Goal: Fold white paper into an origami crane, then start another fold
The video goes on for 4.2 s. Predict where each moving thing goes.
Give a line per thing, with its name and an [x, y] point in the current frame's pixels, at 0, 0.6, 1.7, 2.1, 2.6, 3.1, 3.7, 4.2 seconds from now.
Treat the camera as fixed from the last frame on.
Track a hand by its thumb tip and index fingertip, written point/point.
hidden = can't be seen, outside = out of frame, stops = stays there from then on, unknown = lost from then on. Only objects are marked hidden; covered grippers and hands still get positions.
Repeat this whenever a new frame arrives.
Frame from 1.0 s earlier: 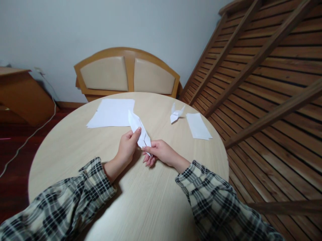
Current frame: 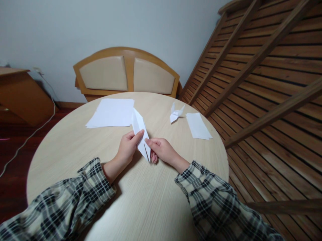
partly folded white paper crane: [142, 135] [146, 138] [148, 140] [148, 142] [151, 149] [152, 153] [155, 153] [160, 143]
left hand: [144, 132]/[143, 138] [148, 134]/[148, 140] [149, 136]/[150, 142] [152, 137]/[154, 147] [155, 145]/[151, 154] [157, 148]/[150, 158] [160, 155]/[150, 161] [160, 151]/[155, 154]
right hand: [144, 139]/[148, 152] [148, 138]/[154, 148] [150, 135]/[155, 146] [150, 134]/[154, 144] [153, 133]/[152, 141] [156, 130]/[158, 140] [165, 124]/[168, 135] [175, 121]/[173, 130]

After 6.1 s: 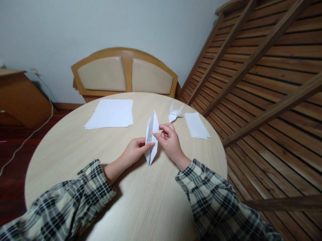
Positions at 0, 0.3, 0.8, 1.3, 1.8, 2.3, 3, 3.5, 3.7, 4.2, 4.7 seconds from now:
partly folded white paper crane: [152, 138] [152, 138] [151, 138] [152, 140] [151, 140] [147, 135] [147, 132] [146, 134] [148, 135] [150, 136] [151, 137]
left hand: [155, 144]/[153, 148] [155, 143]/[154, 146] [154, 141]/[153, 148] [154, 141]/[151, 149] [152, 141]/[152, 144] [150, 138]/[152, 140] [144, 134]/[149, 135] [148, 135]/[149, 137] [150, 136]/[151, 137] [152, 139]/[151, 136] [150, 136]/[147, 144]
right hand: [154, 133]/[156, 129] [155, 132]/[157, 131] [151, 135]/[156, 125] [151, 136]/[153, 129] [153, 138]/[152, 140] [153, 142]/[149, 143] [153, 140]/[149, 140] [156, 138]/[151, 142] [153, 133]/[155, 135] [153, 133]/[158, 142] [153, 133]/[159, 141]

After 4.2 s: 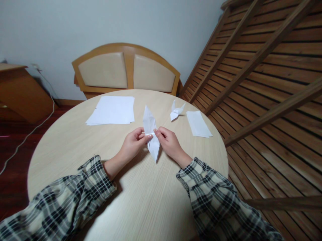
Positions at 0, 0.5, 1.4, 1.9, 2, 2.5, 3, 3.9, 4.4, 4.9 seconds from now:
partly folded white paper crane: [151, 133] [152, 134] [153, 135] [151, 135] [150, 134] [154, 129] [150, 128] [154, 125] [158, 129] [152, 136]
left hand: [153, 137]/[152, 133] [151, 133]/[148, 142] [151, 135]/[148, 144] [149, 134]/[145, 141] [149, 134]/[146, 140] [153, 138]/[148, 146] [150, 135]/[145, 142] [156, 142]/[154, 144] [158, 144]/[154, 148] [151, 135]/[148, 144]
right hand: [154, 130]/[159, 140] [155, 130]/[161, 139] [152, 133]/[150, 136] [154, 129]/[153, 139] [153, 129]/[153, 139] [157, 126]/[161, 137] [152, 131]/[155, 140] [157, 127]/[159, 137] [158, 126]/[159, 136] [151, 133]/[150, 140]

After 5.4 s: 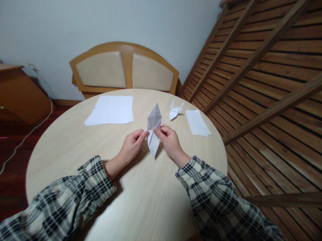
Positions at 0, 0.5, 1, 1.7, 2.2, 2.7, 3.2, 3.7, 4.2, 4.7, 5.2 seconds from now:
partly folded white paper crane: [154, 131] [150, 141] [146, 141] [148, 126] [149, 128] [150, 129] [151, 128] [152, 130] [154, 129] [150, 125] [149, 124]
left hand: [149, 131]/[144, 142] [139, 124]/[150, 135] [145, 131]/[147, 132] [150, 135]/[152, 133] [151, 135]/[153, 135] [150, 135]/[154, 135] [154, 137]/[156, 139] [155, 138]/[156, 137] [156, 137]/[155, 145] [152, 132]/[149, 144] [151, 132]/[149, 144]
right hand: [153, 129]/[156, 137] [153, 135]/[147, 135] [150, 141]/[143, 141] [152, 136]/[152, 137] [150, 134]/[152, 139] [151, 133]/[153, 134] [152, 134]/[156, 137] [153, 130]/[159, 131] [155, 127]/[160, 136] [152, 129]/[153, 141] [152, 129]/[153, 141]

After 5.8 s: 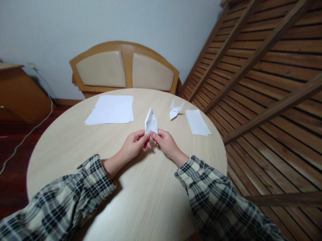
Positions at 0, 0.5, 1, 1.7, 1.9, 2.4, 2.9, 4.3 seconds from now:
partly folded white paper crane: [151, 124] [148, 126] [149, 131] [153, 133] [152, 131] [150, 128] [150, 127] [151, 125]
left hand: [153, 134]/[151, 142] [147, 129]/[147, 138] [147, 132]/[146, 140] [153, 137]/[152, 144] [152, 135]/[151, 143] [149, 131]/[150, 143] [149, 130]/[149, 141] [148, 132]/[149, 133]
right hand: [150, 131]/[151, 139] [147, 133]/[149, 141] [150, 132]/[148, 143] [153, 129]/[154, 139] [159, 125]/[153, 137] [155, 127]/[150, 137] [154, 128]/[150, 137] [153, 129]/[155, 136]

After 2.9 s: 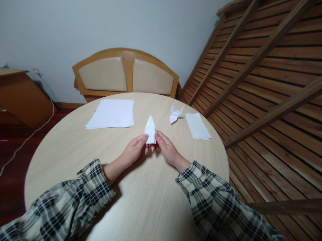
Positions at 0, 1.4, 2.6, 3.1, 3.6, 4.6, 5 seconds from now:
partly folded white paper crane: [150, 131] [152, 130] [155, 132] [153, 142] [154, 143] [153, 134] [151, 133]
left hand: [150, 135]/[150, 146] [149, 136]/[149, 138] [149, 140]/[151, 137] [145, 139]/[149, 140] [144, 139]/[147, 140] [145, 139]/[149, 139] [148, 137]/[145, 146]
right hand: [155, 133]/[150, 141] [154, 133]/[156, 140] [151, 137]/[151, 132] [152, 139]/[149, 131] [154, 138]/[152, 132] [153, 137]/[155, 139] [151, 136]/[154, 139]

